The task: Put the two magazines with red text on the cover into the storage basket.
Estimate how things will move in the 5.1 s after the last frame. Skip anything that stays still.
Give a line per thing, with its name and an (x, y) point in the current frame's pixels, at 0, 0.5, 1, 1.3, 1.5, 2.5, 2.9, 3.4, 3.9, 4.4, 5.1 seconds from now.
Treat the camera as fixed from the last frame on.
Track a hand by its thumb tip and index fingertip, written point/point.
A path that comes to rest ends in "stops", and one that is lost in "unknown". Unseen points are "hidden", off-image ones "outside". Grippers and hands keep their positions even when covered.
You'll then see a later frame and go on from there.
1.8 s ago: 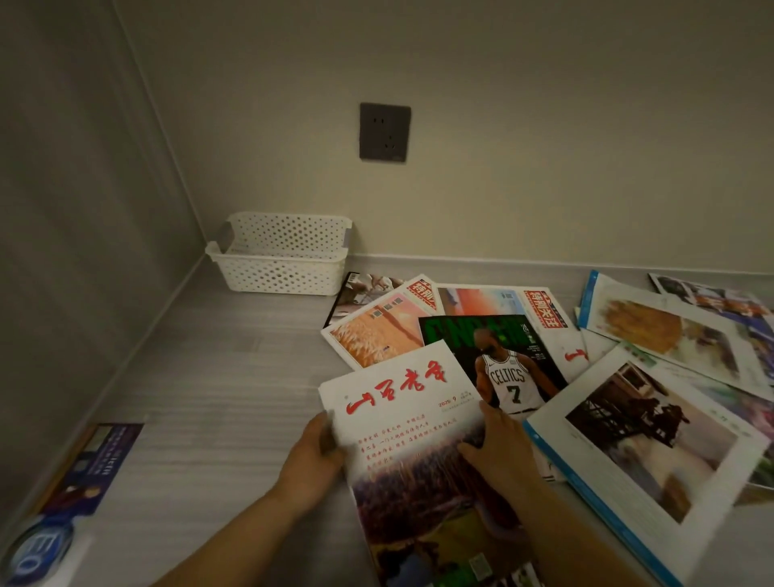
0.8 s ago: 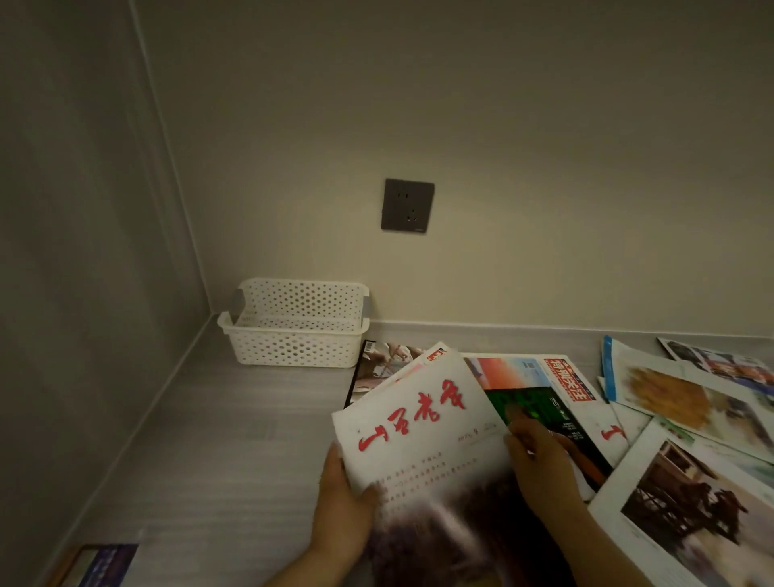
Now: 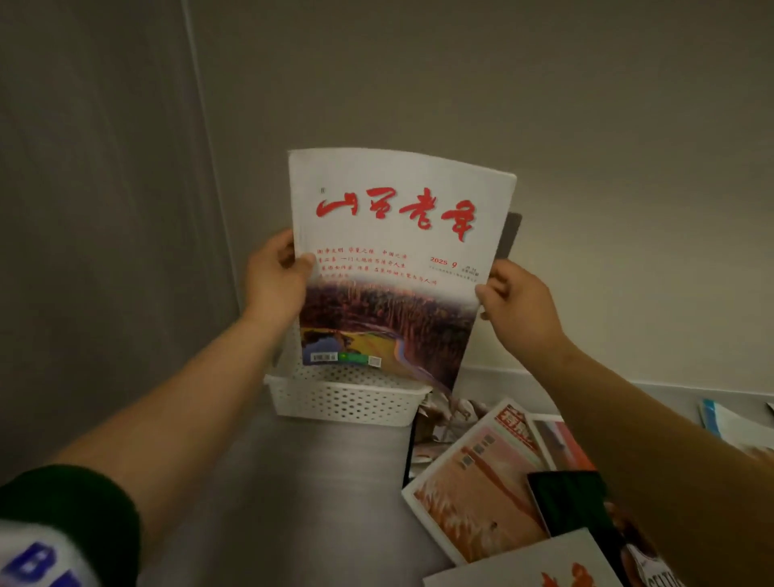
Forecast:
red-title magazine with forest cover: (389, 276) (350, 272) (361, 285) (359, 283) (360, 285) (369, 303) (369, 303) (369, 303) hidden hidden hidden
red-title magazine with pink cover: (538, 569) hidden hidden hidden hidden outside outside outside (401, 256) (358, 282) (359, 293)
left hand: (307, 251)/(306, 228) (283, 261)/(278, 247) (296, 272)/(293, 269) (301, 275)/(292, 274) (304, 279)/(289, 275) outside outside/(461, 557) (446, 428)/(444, 401) (305, 165)/(294, 144) (287, 230)/(281, 218) (292, 262)/(296, 256)
right hand: (479, 282)/(471, 273) (417, 277)/(413, 277) (417, 291)/(423, 270) (422, 296)/(437, 272) (428, 299)/(443, 277) outside outside (631, 521)/(635, 526) (485, 255)/(478, 255) (421, 278)/(417, 282) (410, 296)/(415, 272)

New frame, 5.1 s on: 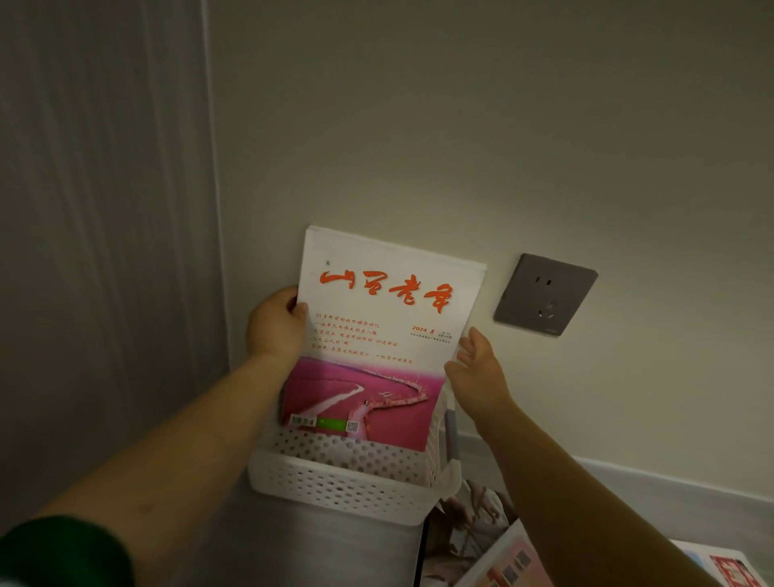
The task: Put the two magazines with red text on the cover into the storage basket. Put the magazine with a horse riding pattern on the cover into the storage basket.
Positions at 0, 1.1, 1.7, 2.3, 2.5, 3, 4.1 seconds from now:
white magazine with painting of two dark figures: outside outside outside outside outside outside (361, 343)
left hand: (299, 298)/(305, 290) outside outside outside outside outside/(524, 553) (289, 355)/(288, 350)
right hand: (441, 357)/(449, 326) outside outside outside outside outside (446, 345)/(440, 348)

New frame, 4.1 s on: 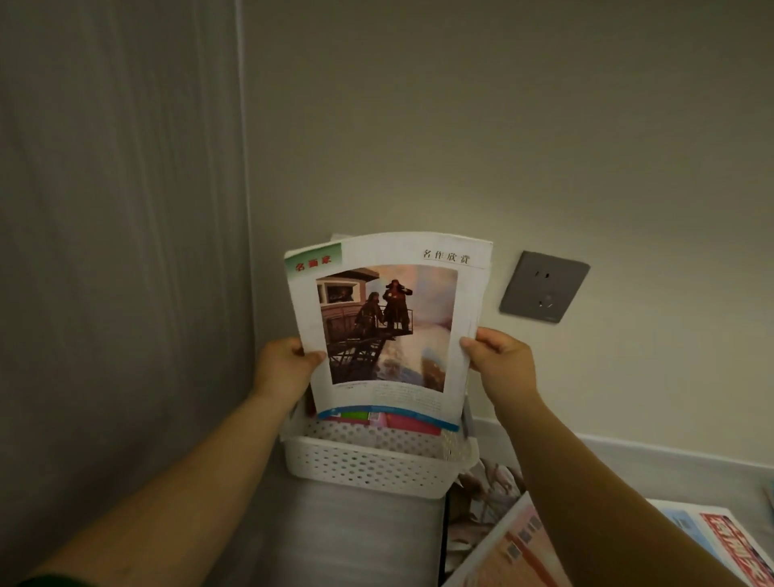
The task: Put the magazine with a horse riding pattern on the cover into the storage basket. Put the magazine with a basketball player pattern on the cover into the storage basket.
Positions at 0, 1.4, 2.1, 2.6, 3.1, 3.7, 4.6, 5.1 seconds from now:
black and green Celtics player magazine: outside outside outside outside outside outside (491, 418) (388, 297)
left hand: (320, 351)/(317, 347) (323, 343)/(325, 319) (340, 425)/(335, 401) outside outside outside (375, 462)/(383, 416) (294, 323)/(292, 307)
right hand: (460, 335)/(456, 337) (461, 332)/(474, 304) (573, 424)/(557, 401) outside outside outside (589, 440)/(618, 434) (473, 314)/(472, 311)

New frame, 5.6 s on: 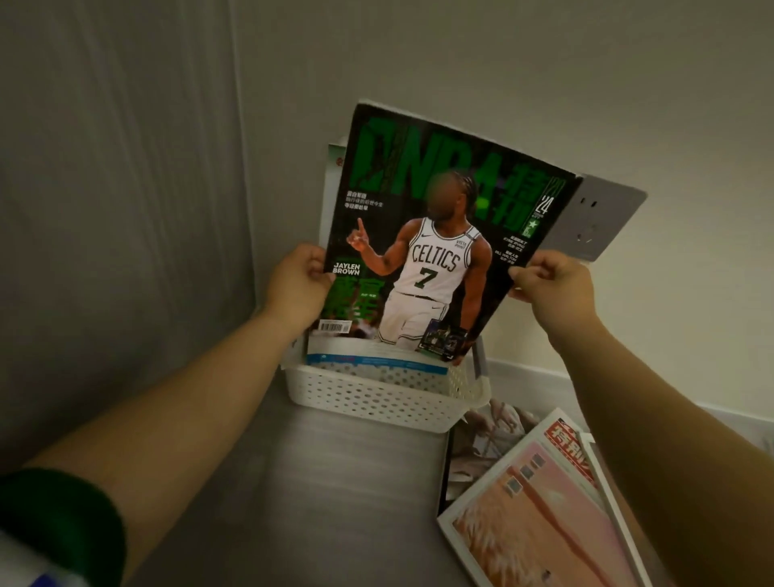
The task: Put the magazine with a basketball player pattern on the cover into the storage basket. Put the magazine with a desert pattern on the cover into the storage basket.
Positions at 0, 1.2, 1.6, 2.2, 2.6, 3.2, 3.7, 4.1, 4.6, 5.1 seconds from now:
black and green Celtics player magazine: (429, 248) (413, 267) stops
magazine with pink-orange desert cover: (544, 514) (544, 514) (544, 514) (544, 514) (541, 544) outside (519, 496) (448, 281) (399, 275) (398, 274)
left hand: (328, 270)/(329, 259) (345, 207)/(340, 210) (341, 288)/(320, 265) (502, 550)/(481, 506) (500, 559)/(471, 504) (477, 583)/outside (420, 537)/(417, 481) (349, 270)/(355, 247) (325, 273)/(325, 265) (325, 268)/(323, 258)
right hand: (510, 273)/(503, 272) (475, 287)/(481, 246) (527, 337)/(534, 308) outside outside outside (618, 539)/(620, 525) (541, 327)/(539, 299) (456, 302)/(449, 304) (460, 301)/(469, 282)

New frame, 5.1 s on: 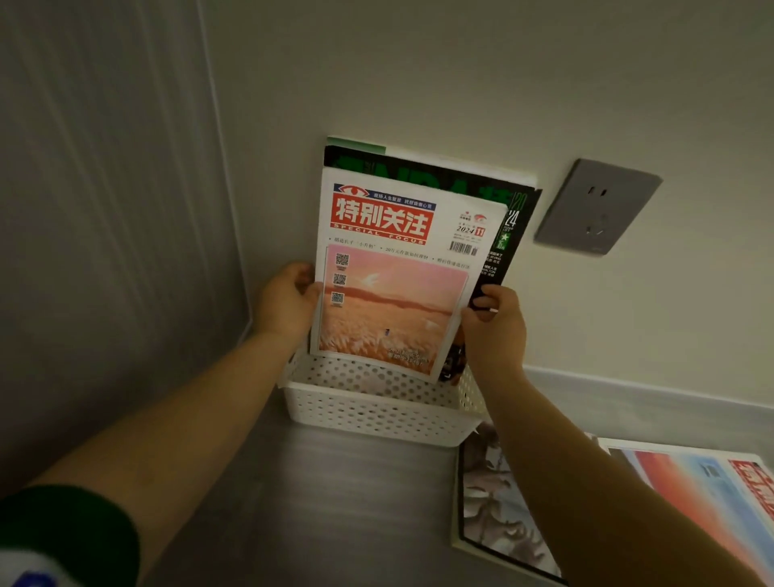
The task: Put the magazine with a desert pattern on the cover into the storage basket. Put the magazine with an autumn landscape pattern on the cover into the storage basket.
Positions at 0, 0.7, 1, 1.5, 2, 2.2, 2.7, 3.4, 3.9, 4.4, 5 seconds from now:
magazine with pink-orange desert cover: (397, 278) (368, 272) stops
white magazine with autumn landscape: outside outside outside outside outside outside outside outside (768, 523) (516, 392) (435, 229)
left hand: (318, 276)/(316, 265) (402, 374)/(408, 356) (631, 564)/(662, 573) outside outside outside outside outside outside (433, 387)/(429, 344) (331, 234)/(325, 218)
right hand: (465, 304)/(473, 283) (607, 435)/(574, 412) outside outside outside outside outside outside outside (707, 411)/(667, 357) (526, 266)/(519, 240)

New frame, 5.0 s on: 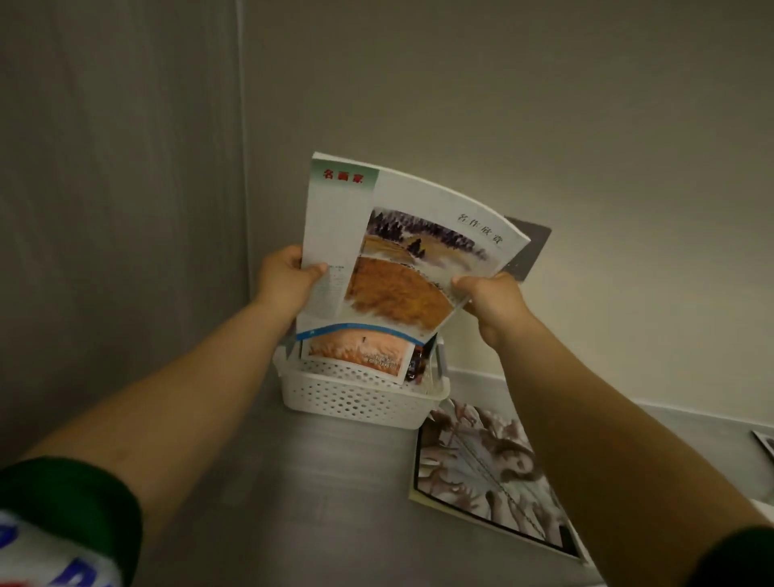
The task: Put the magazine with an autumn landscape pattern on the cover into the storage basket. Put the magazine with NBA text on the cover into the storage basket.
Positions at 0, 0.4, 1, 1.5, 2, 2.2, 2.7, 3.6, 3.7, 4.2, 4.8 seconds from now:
white magazine with autumn landscape: (397, 260) (389, 304) (383, 295) (364, 280) (364, 280) (364, 280) (364, 280) (364, 280) (364, 280) (364, 280) hidden
white magazine with blue NBA title: outside outside outside outside outside outside outside (458, 386) (442, 357) (381, 267) (378, 309)
left hand: (323, 261)/(319, 251) (329, 299)/(326, 293) (330, 292)/(307, 258) (337, 364)/(349, 348) outside outside outside (379, 420)/(378, 400) (357, 376)/(355, 358) (299, 288)/(295, 280) (305, 304)/(298, 292)
right hand: (451, 284)/(449, 268) (438, 315)/(435, 302) (408, 309)/(425, 293) (460, 359)/(475, 320) outside outside outside (559, 452)/(553, 438) (536, 409)/(527, 395) (452, 293)/(450, 293) (434, 328)/(435, 325)

